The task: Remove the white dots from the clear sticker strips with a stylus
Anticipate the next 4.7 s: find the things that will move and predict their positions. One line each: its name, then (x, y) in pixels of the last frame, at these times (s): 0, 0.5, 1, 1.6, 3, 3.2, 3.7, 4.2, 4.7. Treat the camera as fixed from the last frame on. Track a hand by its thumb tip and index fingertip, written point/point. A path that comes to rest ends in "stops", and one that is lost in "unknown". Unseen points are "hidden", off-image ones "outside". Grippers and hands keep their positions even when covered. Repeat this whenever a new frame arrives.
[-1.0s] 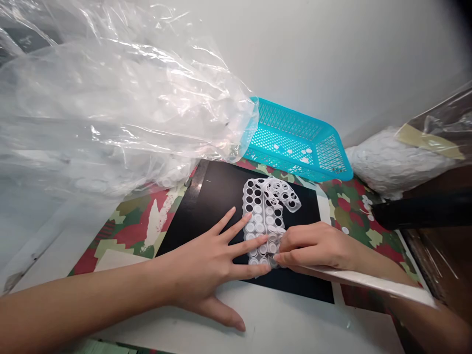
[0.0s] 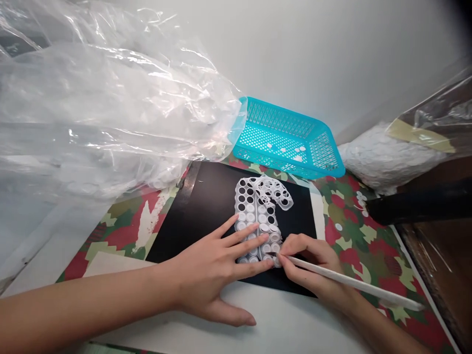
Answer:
white stylus: (348, 281) (348, 307) (355, 289) (353, 269) (350, 259) (351, 261) (364, 272) (360, 300) (349, 314)
right hand: (280, 256)/(284, 264) (282, 261)/(283, 273) (286, 265)/(283, 272) (291, 263)/(287, 268) (291, 256)/(291, 269) (289, 253)/(292, 266) (299, 253)/(300, 257) (288, 264)/(290, 274) (287, 266)/(288, 279)

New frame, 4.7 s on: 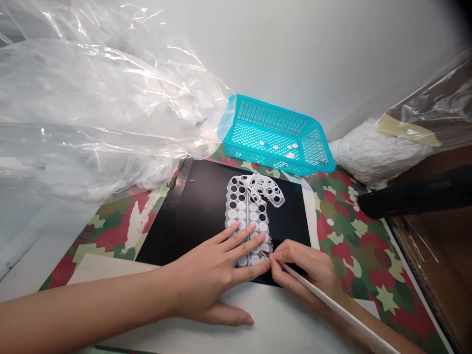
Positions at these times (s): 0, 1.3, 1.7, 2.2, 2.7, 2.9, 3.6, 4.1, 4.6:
white stylus: (336, 307) (353, 273) (356, 275) (349, 304) (336, 314) (343, 315) (362, 316) (314, 280) (311, 305)
right hand: (277, 262)/(278, 275) (292, 254)/(293, 263) (290, 257)/(291, 261) (280, 263)/(279, 272) (277, 265)/(273, 275) (281, 266)/(281, 281) (284, 270)/(281, 272) (259, 253)/(263, 255) (249, 274)/(245, 279)

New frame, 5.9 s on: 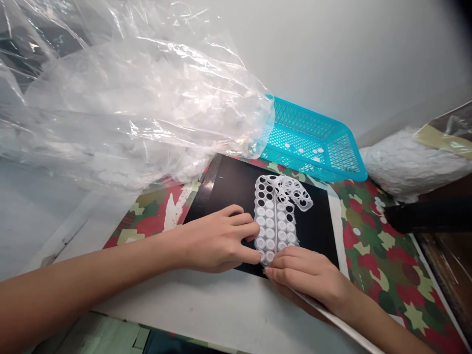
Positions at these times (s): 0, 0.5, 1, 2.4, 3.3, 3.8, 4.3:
white stylus: (328, 316) (342, 312) (355, 307) (357, 267) (340, 288) (343, 285) (343, 266)
left hand: (245, 249)/(251, 260) (246, 249)/(249, 260) (246, 251)/(249, 261) (267, 254)/(259, 252) (251, 269)/(243, 270) (253, 263)/(243, 266) (252, 262)/(248, 268)
right hand: (276, 277)/(270, 286) (278, 277)/(279, 285) (287, 273)/(289, 286) (294, 251)/(301, 252) (280, 276)/(275, 274) (280, 275)/(276, 278) (282, 267)/(281, 275)

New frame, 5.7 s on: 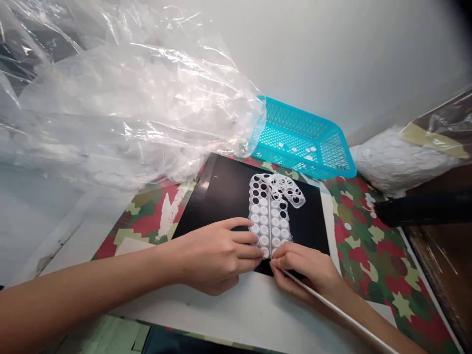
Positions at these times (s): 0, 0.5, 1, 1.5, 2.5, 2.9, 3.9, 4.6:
white stylus: (336, 309) (348, 284) (341, 264) (342, 254) (357, 305) (355, 315) (369, 313) (370, 277)
left hand: (242, 270)/(255, 269) (241, 271)/(265, 265) (244, 268)/(266, 266) (246, 266)/(266, 266) (253, 282)/(280, 265) stops
right hand: (277, 264)/(283, 281) (278, 263)/(279, 271) (282, 265)/(280, 273) (286, 260)/(285, 270) (290, 264)/(293, 272) (287, 264)/(287, 274) (293, 268)/(293, 280) (304, 267)/(304, 273)

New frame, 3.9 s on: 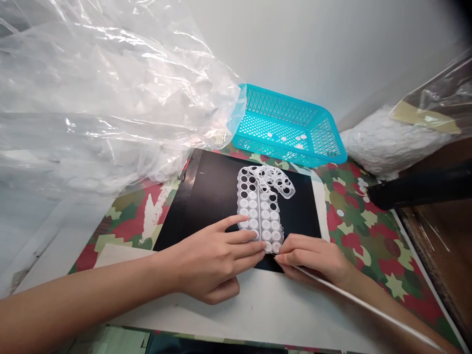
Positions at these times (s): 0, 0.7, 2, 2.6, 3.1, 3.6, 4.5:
white stylus: (358, 301) (359, 265) (322, 302) (311, 307) (360, 274) (353, 303) (346, 311)
left hand: (243, 278)/(268, 259) (242, 277)/(268, 260) (241, 277)/(261, 262) (239, 280)/(255, 266) (242, 280)/(269, 261) (256, 265)/(280, 251) (257, 267)/(272, 254)
right hand: (283, 260)/(283, 273) (292, 259)/(294, 265) (275, 259)/(275, 271) (278, 265)/(283, 286) (294, 252)/(295, 251) (289, 260)/(288, 265) (291, 268)/(292, 282)

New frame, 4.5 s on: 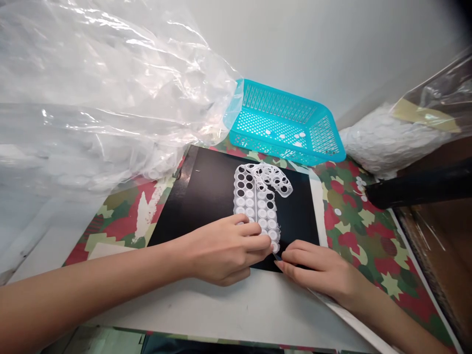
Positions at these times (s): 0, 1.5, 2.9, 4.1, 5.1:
white stylus: (341, 312) (297, 202) hidden hidden hidden
clear sticker strip with white dots: (255, 206) (257, 214) stops
left hand: (253, 267)/(268, 254) (226, 190)/(230, 188) (254, 197)/(242, 199) (258, 201)/(255, 198) (255, 199)/(255, 196)
right hand: (287, 267)/(288, 281) (307, 216)/(321, 219) (252, 191)/(252, 196) (267, 193)/(261, 196) (275, 192)/(265, 193)

